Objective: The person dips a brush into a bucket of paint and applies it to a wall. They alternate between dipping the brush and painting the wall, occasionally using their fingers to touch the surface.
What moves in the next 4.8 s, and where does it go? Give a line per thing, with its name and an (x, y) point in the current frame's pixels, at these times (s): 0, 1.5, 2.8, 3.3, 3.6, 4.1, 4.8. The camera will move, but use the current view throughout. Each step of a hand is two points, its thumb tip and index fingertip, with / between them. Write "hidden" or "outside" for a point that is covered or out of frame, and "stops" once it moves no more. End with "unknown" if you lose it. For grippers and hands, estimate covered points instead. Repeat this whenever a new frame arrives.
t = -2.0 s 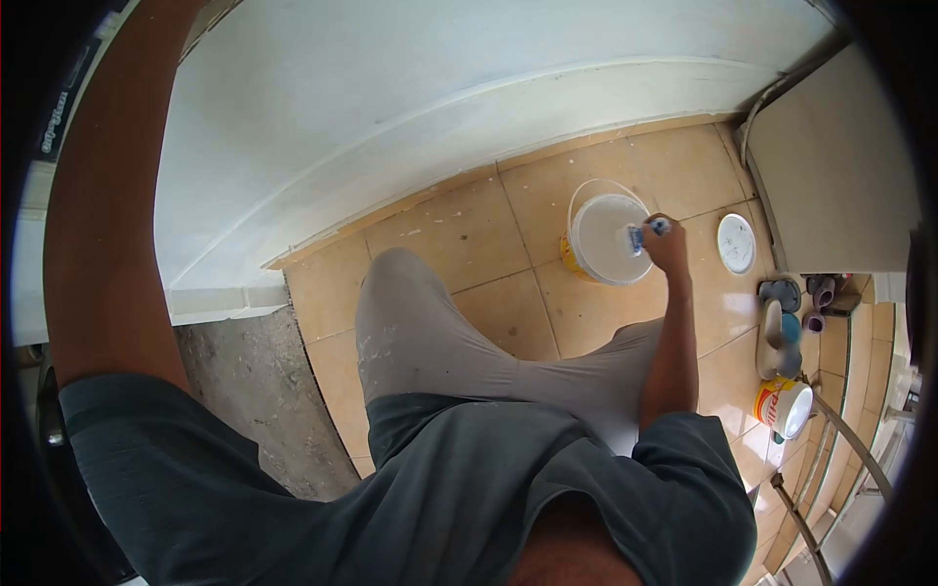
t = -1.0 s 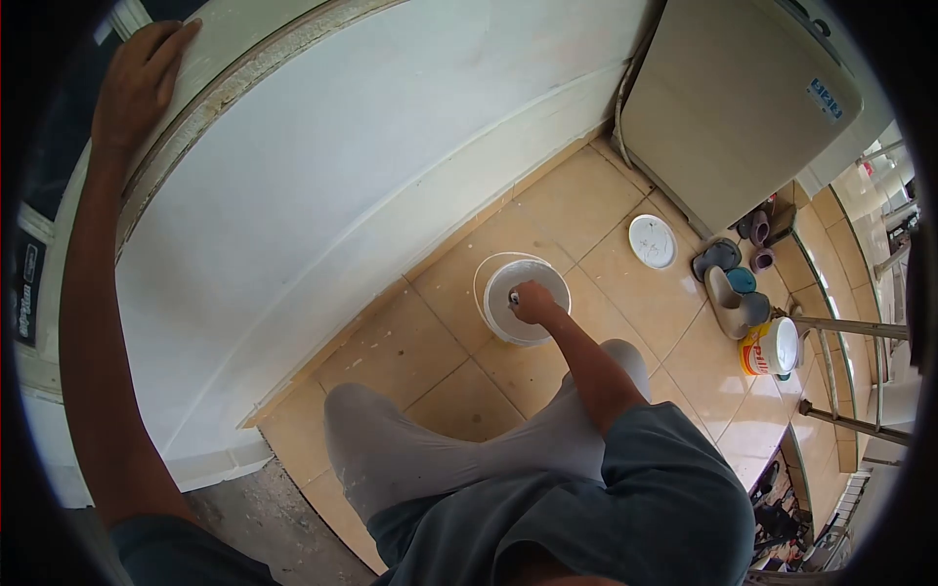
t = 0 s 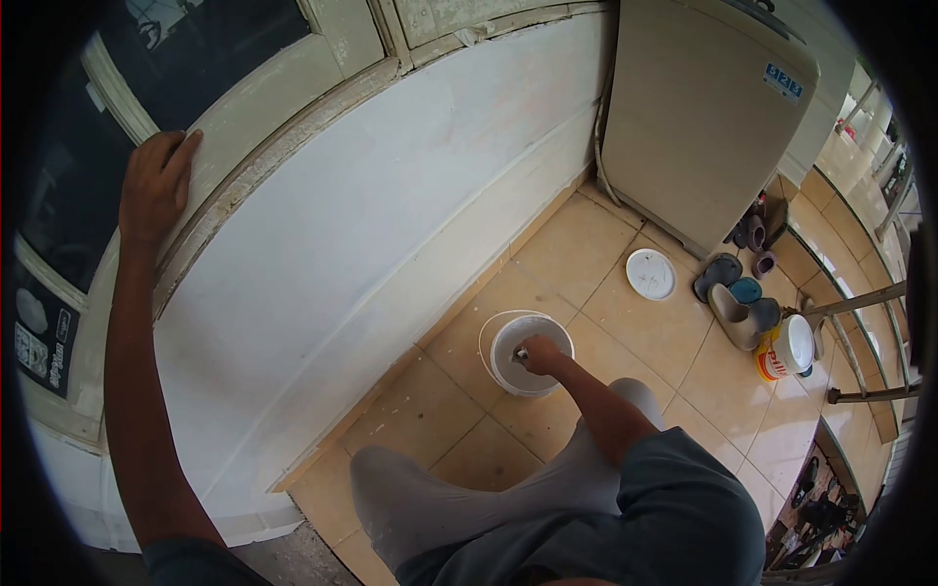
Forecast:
blue-handled paintbrush: (520, 355) (544, 337) (547, 339) (554, 331) (529, 346) (525, 348) (556, 325)
right hand: (523, 360)/(516, 354) (554, 305)/(554, 317) (558, 305)/(557, 317) (566, 300)/(565, 310) (528, 339)/(529, 336) (525, 355)/(519, 349) (571, 301)/(570, 310)

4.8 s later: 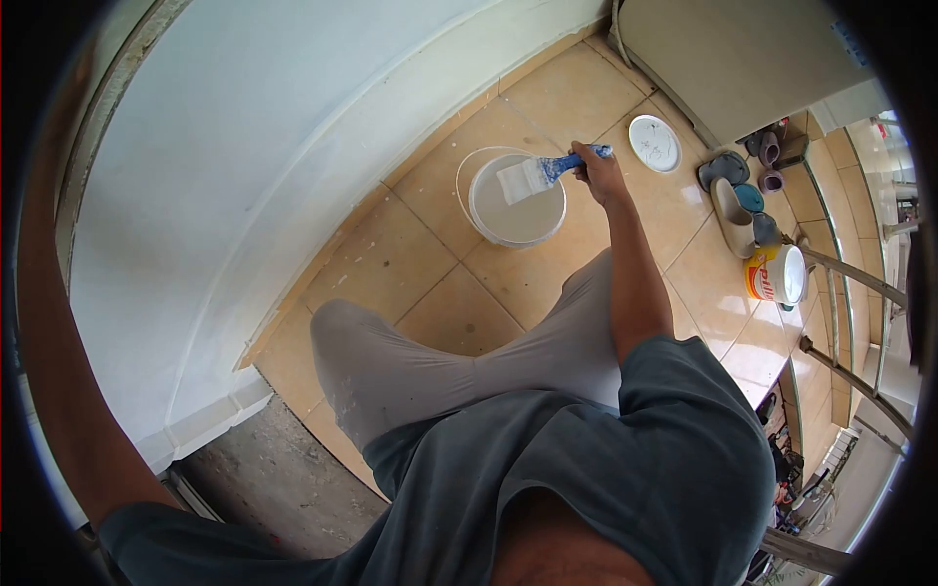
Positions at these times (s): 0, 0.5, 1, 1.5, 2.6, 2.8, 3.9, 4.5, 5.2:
blue-handled paintbrush: (551, 170) (570, 167) (571, 102) outside outside outside outside outside outside
right hand: (572, 145)/(569, 156) (590, 144)/(590, 152) (612, 88)/(602, 96) outside outside outside outside outside outside

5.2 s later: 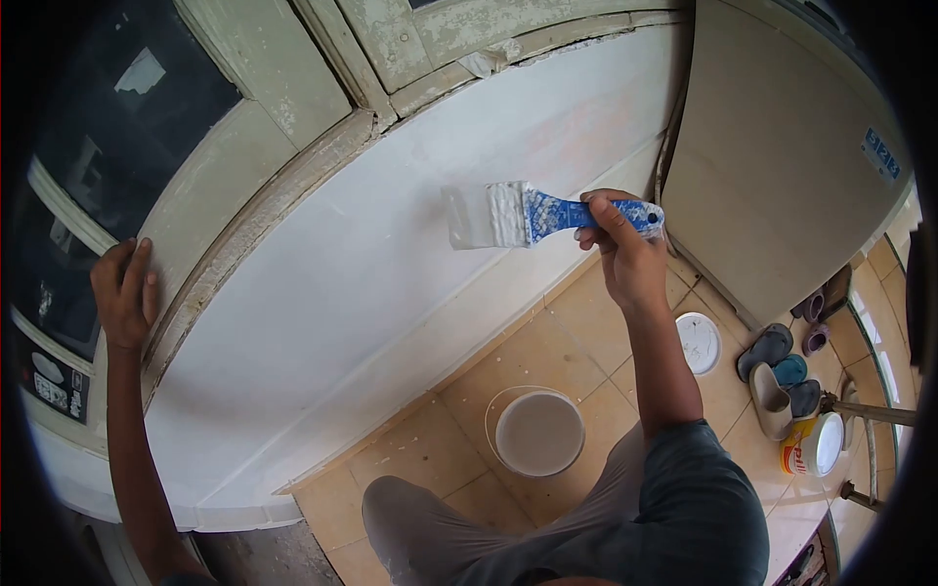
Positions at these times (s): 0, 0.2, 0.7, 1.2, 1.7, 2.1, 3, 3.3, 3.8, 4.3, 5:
blue-handled paintbrush: (548, 215) (568, 209) (611, 258) (620, 285) (608, 298) (615, 289) (671, 249) (659, 265) (653, 248) (663, 276) (607, 331)
open white paint bucket with handle: (539, 434) (539, 434) (539, 434) (539, 434) (539, 434) (539, 434) (539, 434) (539, 434) (581, 373) (601, 349) (601, 349)
left hand: (143, 270)/(140, 238) (143, 268)/(141, 239) (151, 256)/(146, 231) (495, 312)/(489, 299) (514, 328)/(506, 316) (504, 318)/(503, 311) (564, 353)/(554, 334) (534, 404)/(516, 371) (563, 359)/(542, 339) (576, 339)/(542, 319) (569, 292)/(558, 287)
right hand: (594, 200)/(582, 197) (628, 195)/(611, 197) (662, 240)/(647, 243) (677, 263)/(661, 267) (666, 273)/(653, 274) (668, 266)/(654, 268) (709, 248)/(701, 248) (694, 256)/(687, 256) (685, 242)/(677, 243) (685, 260)/(680, 262) (610, 327)/(610, 325)

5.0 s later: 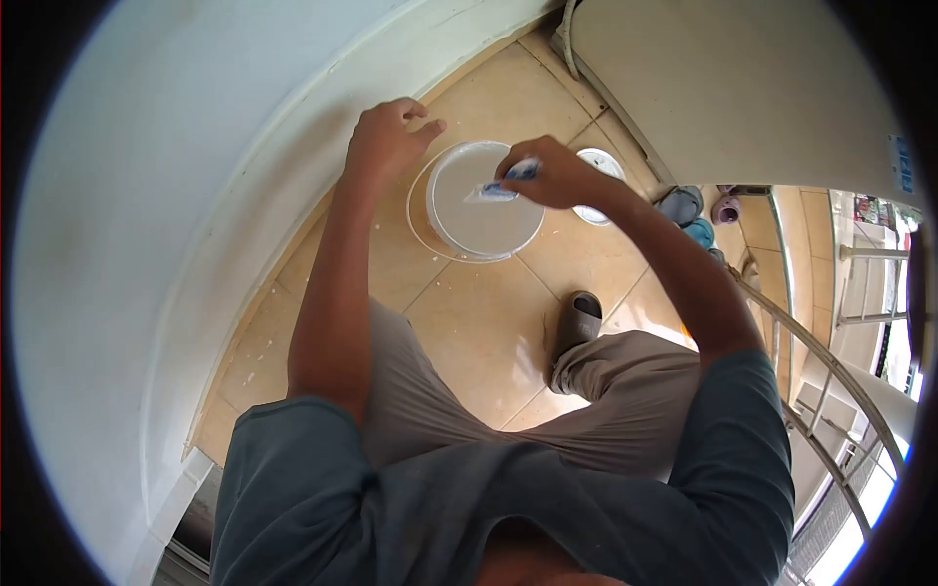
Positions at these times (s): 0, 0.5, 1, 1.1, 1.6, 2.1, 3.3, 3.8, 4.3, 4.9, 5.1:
blue-handled paintbrush: (501, 188) (457, 198) (469, 209) (472, 211) (469, 220) (487, 191) hidden hidden hidden hidden hidden
left hand: (438, 127)/(417, 118) (356, 248)/(352, 245) (375, 227)/(412, 227) (368, 205)/(395, 213) unknown
right hand: (508, 183)/(504, 178) (468, 201)/(452, 202) (476, 216)/(460, 214) (477, 221)/(464, 219) (473, 228)/(460, 227) (490, 179)/(489, 177) unknown

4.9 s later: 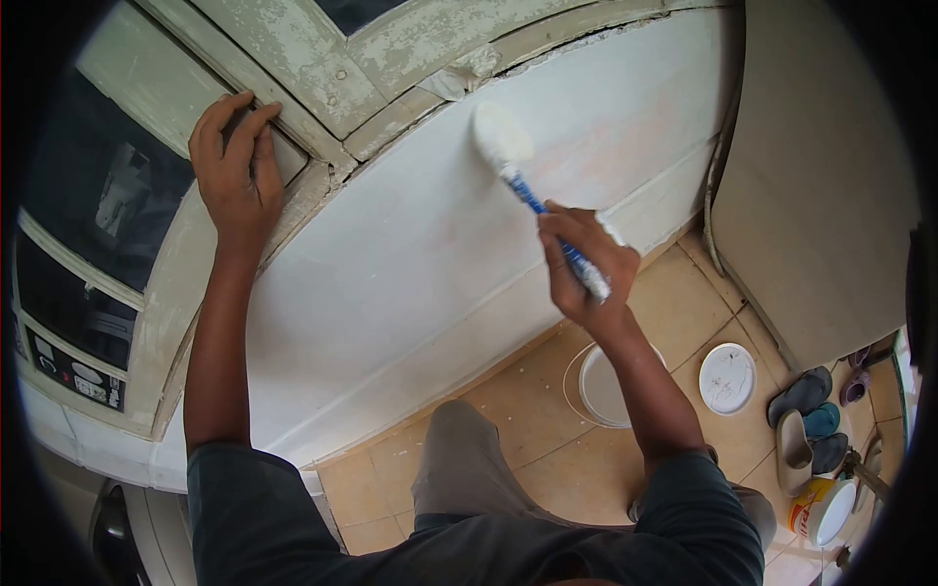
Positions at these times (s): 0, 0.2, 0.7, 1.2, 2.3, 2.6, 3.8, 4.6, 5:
blue-handled paintbrush: (525, 192) (460, 273) (703, 145) (460, 300) (409, 300) (466, 208) (663, 332) hidden hidden
right hand: (549, 230)/(549, 216) (491, 301)/(486, 289) (701, 163)/(705, 155) (482, 335)/(476, 328) (433, 331)/(420, 327) (494, 227)/(493, 217) (667, 321)/(667, 317) unknown

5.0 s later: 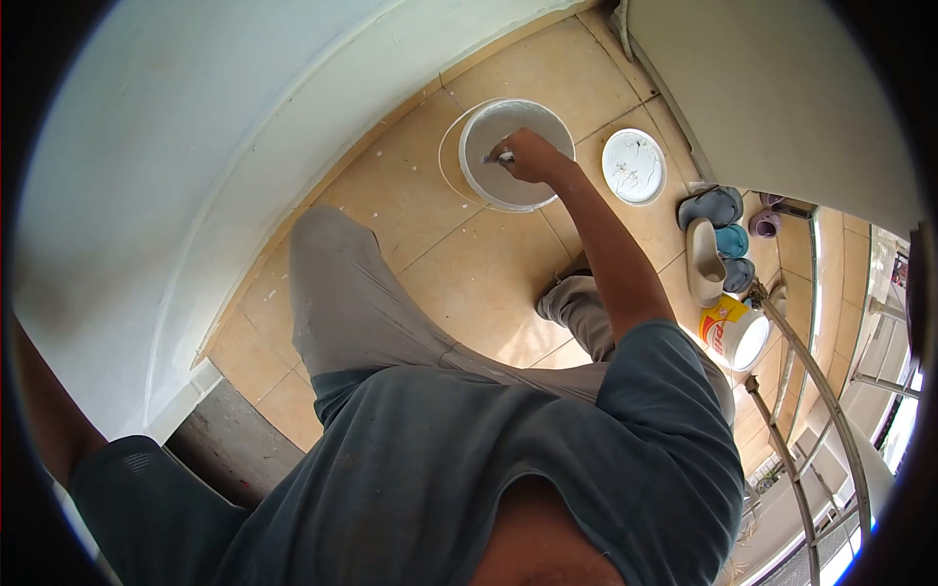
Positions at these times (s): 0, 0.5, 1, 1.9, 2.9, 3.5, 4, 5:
blue-handled paintbrush: hidden (500, 168) (543, 128) (572, 85) outside outside (450, 9) outside

